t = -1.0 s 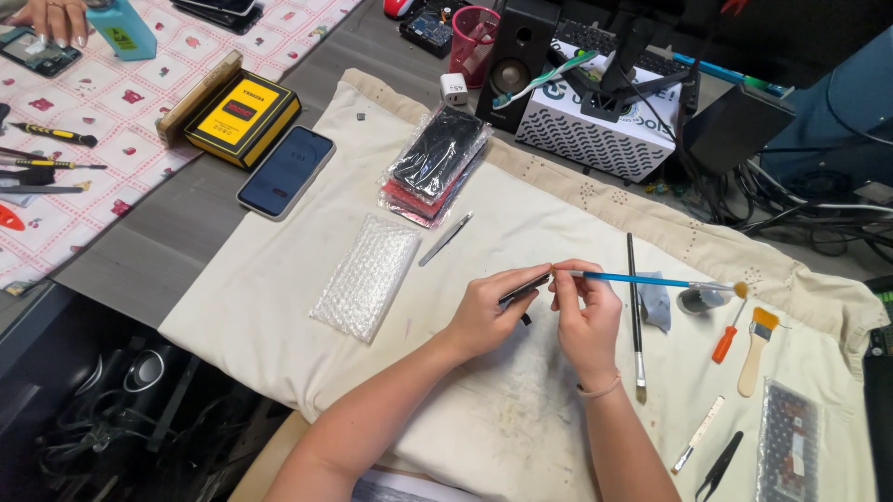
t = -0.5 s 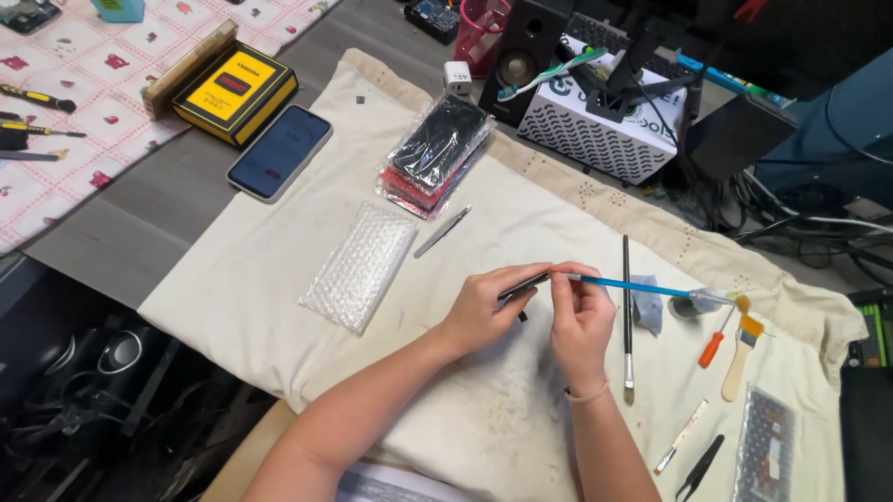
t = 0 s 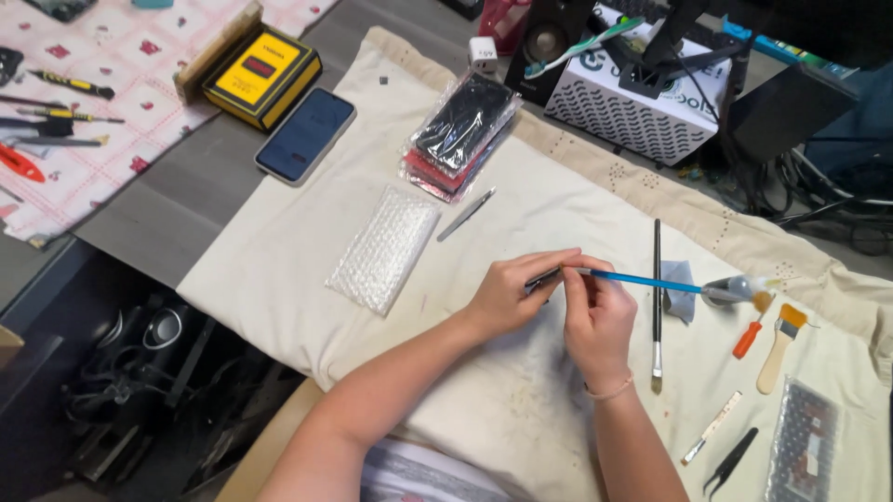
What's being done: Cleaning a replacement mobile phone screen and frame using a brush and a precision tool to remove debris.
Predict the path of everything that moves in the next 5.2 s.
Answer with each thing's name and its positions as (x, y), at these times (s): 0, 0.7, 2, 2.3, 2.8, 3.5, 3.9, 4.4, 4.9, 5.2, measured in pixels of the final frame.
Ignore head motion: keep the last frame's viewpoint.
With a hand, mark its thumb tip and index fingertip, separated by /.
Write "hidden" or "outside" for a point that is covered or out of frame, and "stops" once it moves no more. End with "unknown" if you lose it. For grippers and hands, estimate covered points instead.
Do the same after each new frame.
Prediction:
blue-handled paintbrush: (667, 284) (645, 307) (650, 315) (687, 291) (683, 290) (638, 314) (611, 344) (634, 321) (676, 296) (683, 285)
right hand: (577, 273)/(568, 272) (553, 279)/(544, 272) (575, 267)/(569, 260) (589, 258)/(582, 254) (579, 261)/(574, 256) (547, 274)/(542, 267) (534, 282)/(527, 271) (545, 273)/(539, 265) (573, 258)/(570, 255) (592, 255)/(587, 251)

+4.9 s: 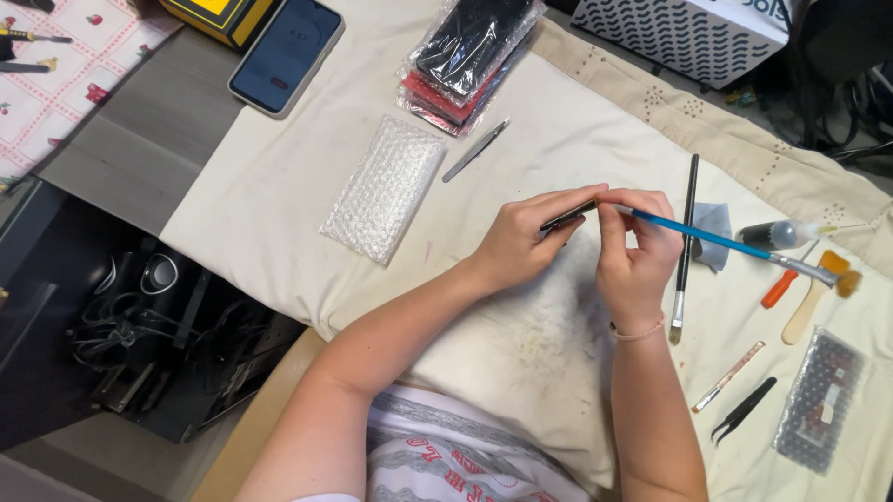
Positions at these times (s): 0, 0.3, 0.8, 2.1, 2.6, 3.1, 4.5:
blue-handled paintbrush: (728, 243) (737, 229) (777, 218) (729, 193) (704, 208) (640, 239) (748, 202)
black phone screen and frame: (569, 215) (575, 214) (607, 190) stops
left hand: (578, 214)/(603, 186) (583, 219)/(604, 186) (560, 216)/(564, 197) (569, 211)/(589, 192) (573, 214)/(598, 187) (562, 215)/(595, 189) (565, 212)/(597, 192)
right hand: (605, 198)/(602, 194) (628, 195)/(622, 190) (688, 178)/(681, 173) (649, 182)/(640, 192) (616, 189)/(609, 192) (565, 205)/(563, 199) (665, 183)/(657, 192)

